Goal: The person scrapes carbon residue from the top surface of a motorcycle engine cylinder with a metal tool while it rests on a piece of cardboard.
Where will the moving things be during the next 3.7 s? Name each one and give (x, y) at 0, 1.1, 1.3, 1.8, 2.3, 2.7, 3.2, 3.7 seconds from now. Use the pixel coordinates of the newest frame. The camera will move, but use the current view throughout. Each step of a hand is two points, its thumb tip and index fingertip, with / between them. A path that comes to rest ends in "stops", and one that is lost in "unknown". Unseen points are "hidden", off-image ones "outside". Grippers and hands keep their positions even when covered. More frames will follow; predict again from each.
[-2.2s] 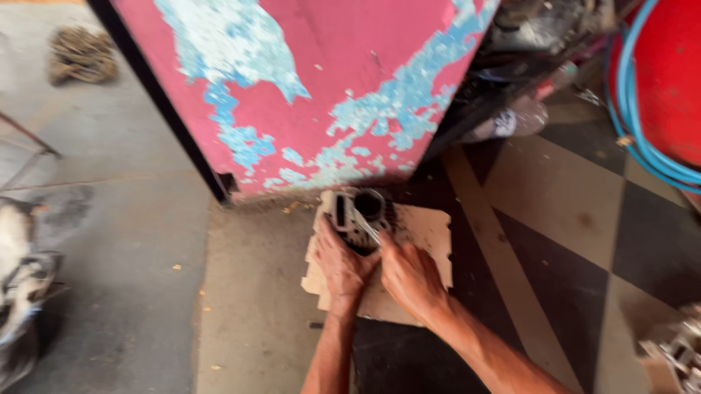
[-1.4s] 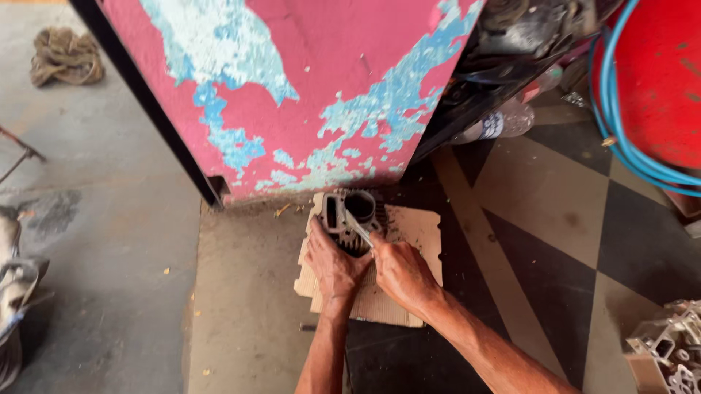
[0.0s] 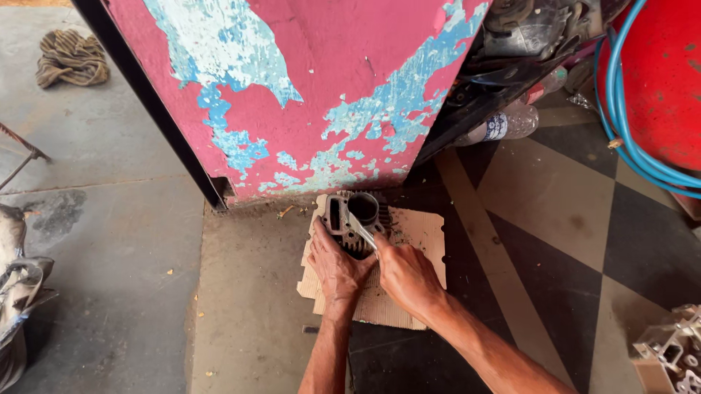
flat metal scraper: (366, 234) (366, 233) (369, 234) (369, 237) (444, 256) (434, 256) (425, 254) (424, 256)
left hand: (381, 248)/(315, 218) (383, 246)/(317, 219) (385, 248)/(316, 217) (384, 250)/(316, 220) (387, 254)/(313, 221) (390, 256)/(314, 220) (352, 230)/(315, 221) (324, 200)/(310, 194)
right hand: (388, 256)/(381, 239) (391, 261)/(383, 237) (391, 259)/(383, 237) (389, 262)/(381, 235) (448, 275)/(445, 259) (443, 283)/(443, 269) (435, 275)/(428, 277) (430, 269)/(426, 263)

